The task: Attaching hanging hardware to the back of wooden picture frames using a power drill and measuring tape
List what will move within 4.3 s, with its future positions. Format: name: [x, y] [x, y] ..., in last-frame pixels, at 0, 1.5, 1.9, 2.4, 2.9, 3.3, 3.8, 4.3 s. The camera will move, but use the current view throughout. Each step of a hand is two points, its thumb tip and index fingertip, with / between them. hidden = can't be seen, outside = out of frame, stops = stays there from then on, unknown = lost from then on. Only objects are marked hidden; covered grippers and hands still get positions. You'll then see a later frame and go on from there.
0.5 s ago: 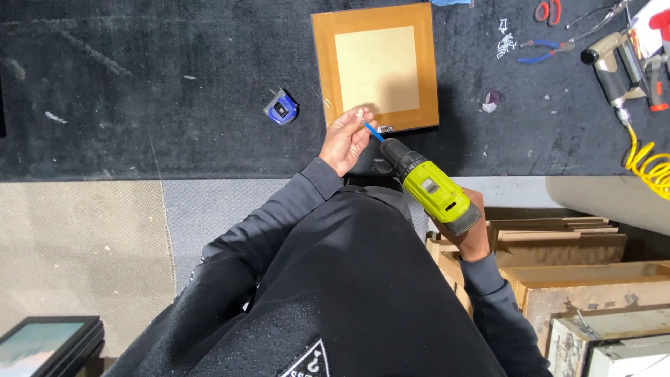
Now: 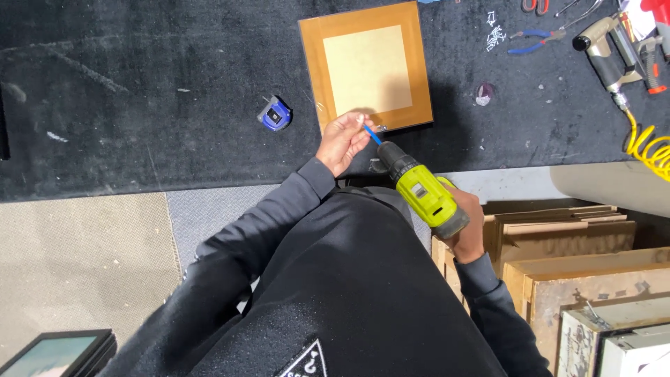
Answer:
lime green cordless drill: [424, 193] [402, 136] [402, 129] [400, 131] [400, 131] [400, 136] [458, 118] [575, 93]
left hand: [362, 117]/[367, 117] [358, 136]/[376, 126] [356, 126]/[369, 122] [357, 126]/[369, 123] [358, 127]/[368, 125] [359, 126]/[369, 123] [367, 140]/[374, 124] [393, 182]/[389, 141]
right hand: [421, 204]/[430, 195] [402, 157]/[423, 148] [405, 151]/[424, 141] [406, 150]/[423, 140] [404, 146]/[423, 141] [407, 152]/[423, 145] [452, 141]/[465, 123] [540, 96]/[562, 85]

